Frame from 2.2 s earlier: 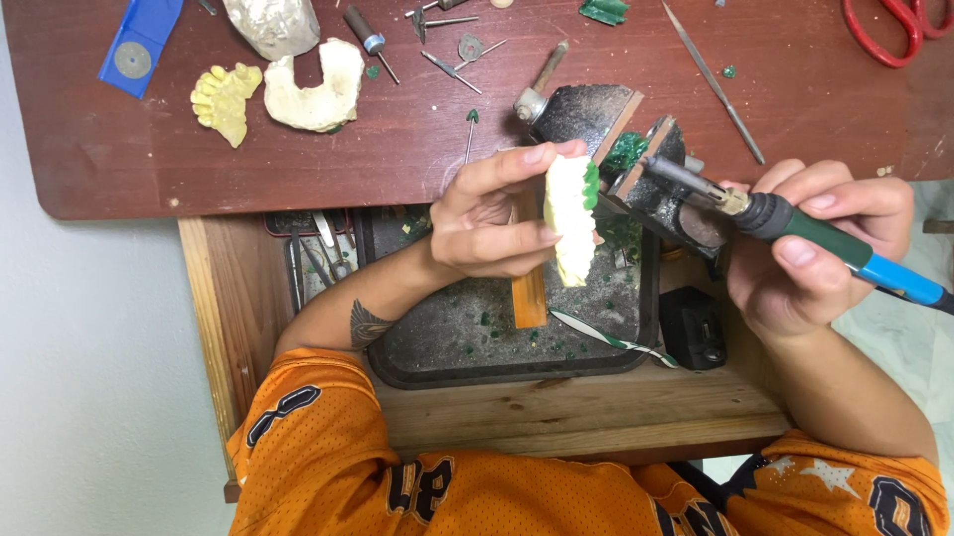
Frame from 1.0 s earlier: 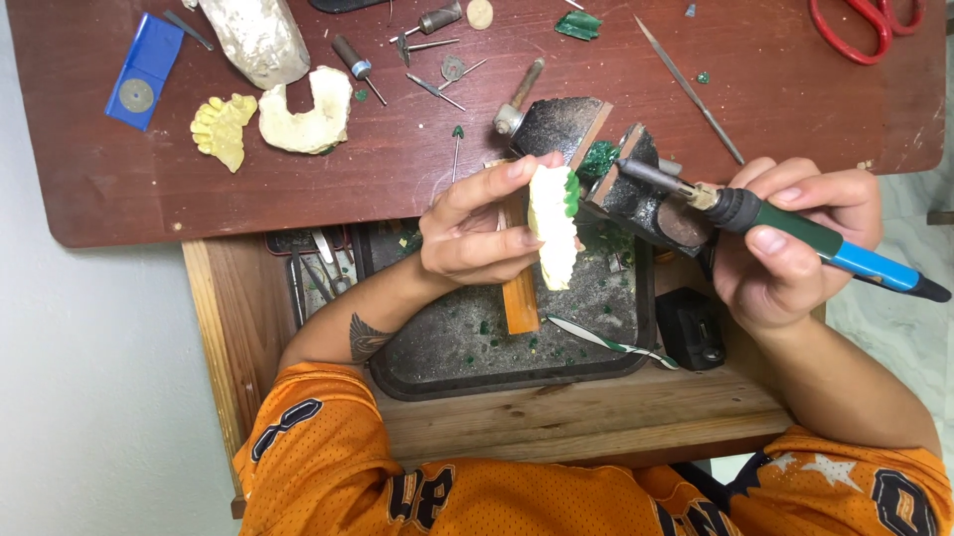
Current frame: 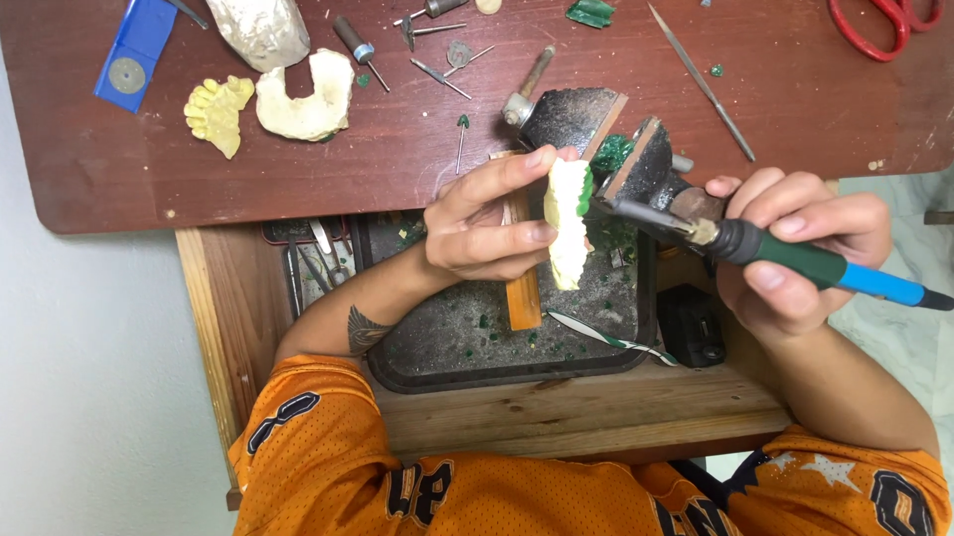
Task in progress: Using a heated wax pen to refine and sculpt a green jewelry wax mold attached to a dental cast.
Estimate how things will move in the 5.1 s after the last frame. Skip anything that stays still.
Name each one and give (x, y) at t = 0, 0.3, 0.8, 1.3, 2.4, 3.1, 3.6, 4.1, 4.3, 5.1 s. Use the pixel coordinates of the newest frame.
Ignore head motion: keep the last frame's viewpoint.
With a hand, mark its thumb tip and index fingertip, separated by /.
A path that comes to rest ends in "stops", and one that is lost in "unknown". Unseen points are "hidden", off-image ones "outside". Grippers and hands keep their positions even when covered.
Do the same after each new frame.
blue and green heated wax pen: (781, 253) (760, 259) (758, 260) (757, 260) (757, 263) (757, 262) (758, 261) (755, 259) (766, 259) (756, 258)
right hand: (759, 268)/(800, 231) (729, 274)/(778, 240) (727, 275)/(775, 241) (725, 272)/(775, 238) (725, 278)/(773, 242) (725, 274)/(775, 239) (727, 275)/(780, 242) (723, 274)/(775, 241) (736, 274)/(790, 240) (724, 272)/(775, 236)

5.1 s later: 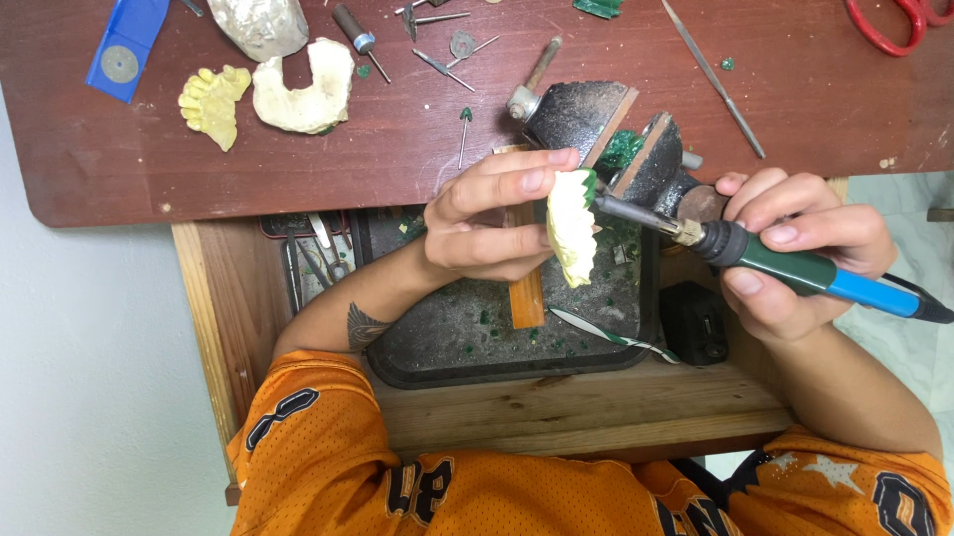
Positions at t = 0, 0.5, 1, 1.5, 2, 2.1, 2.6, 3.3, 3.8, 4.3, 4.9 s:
blue and green heated wax pen: (768, 258) (806, 246) (803, 234) (804, 233) (764, 261) stops
right hand: (734, 272)/(788, 236) (778, 258)/(831, 223) (781, 239)/(830, 207) (786, 238)/(831, 207) (728, 273)/(786, 241) stops

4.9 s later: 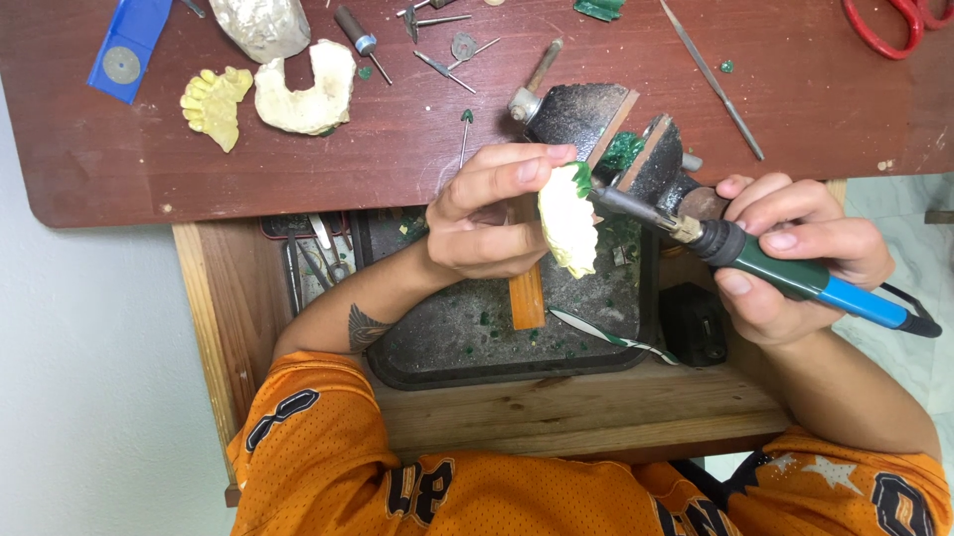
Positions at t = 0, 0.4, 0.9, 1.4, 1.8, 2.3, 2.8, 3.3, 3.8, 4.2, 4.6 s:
pale yellow dental cast with green wax: (568, 217) (568, 217) (569, 218) (569, 217) (569, 217) (567, 218) (556, 214) (536, 208) (509, 206) (482, 168) (461, 137)
blue and green heated wax pen: (760, 261) (760, 261) (760, 259) (761, 260) (761, 259) (760, 259) (784, 260) (794, 255) stops
left hand: (578, 220)/(566, 229) (578, 220)/(567, 229) (577, 219)/(567, 230) (576, 218)/(564, 226) (577, 215)/(569, 225) (575, 220)/(563, 229) (577, 225)/(546, 230) (572, 249)/(525, 221) (551, 261)/(506, 217) (478, 240)/(470, 173) (448, 196)/(458, 136)
right hand: (724, 272)/(784, 243) (722, 273)/(782, 241) (724, 270)/(784, 241) (726, 271)/(784, 240) (723, 270)/(783, 241) (721, 272)/(782, 243) (755, 276)/(806, 239) (772, 271)/(816, 233) (768, 270)/(810, 230) (767, 270)/(809, 229) (762, 271)/(802, 231)

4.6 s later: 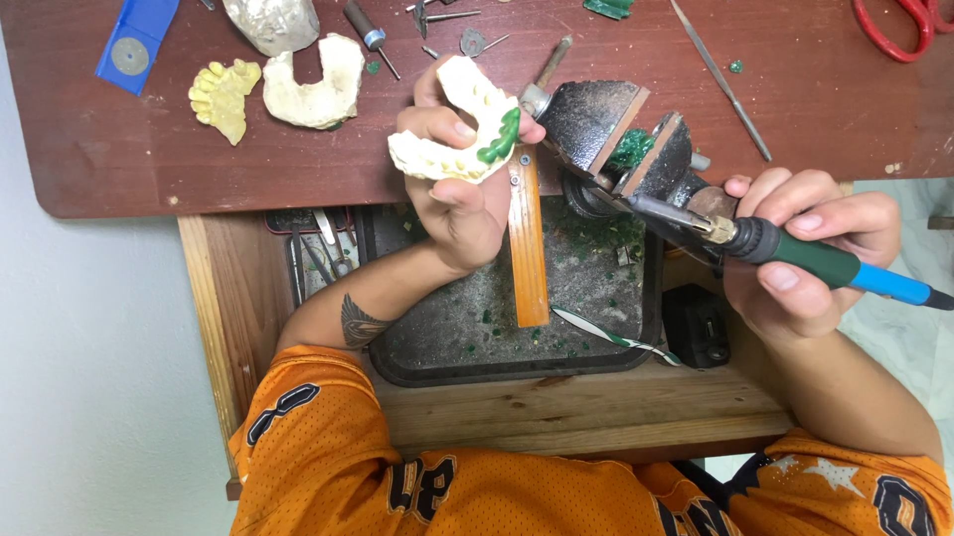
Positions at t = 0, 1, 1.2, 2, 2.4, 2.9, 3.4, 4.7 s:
pale yellow dental cast with green wax: (471, 131) (510, 182) (513, 173) (526, 165) (537, 169) (541, 164) (542, 162) (546, 172)
blue and green heated wax pen: (796, 253) (793, 255) (799, 254) (815, 233) (809, 235) (811, 236) (811, 244) (762, 251)
left hand: (457, 190)/(467, 131) (500, 225)/(525, 175) (502, 205)/(528, 167) (528, 210)/(525, 109) (546, 205)/(526, 100) (536, 187)/(512, 87) (539, 184)/(499, 95) (542, 188)/(505, 110)
right hand: (769, 271)/(810, 231) (761, 271)/(809, 235) (772, 271)/(816, 233) (797, 241)/(841, 207) (792, 241)/(830, 211) (793, 242)/(835, 212) (786, 254)/(831, 216) (723, 276)/(778, 240)

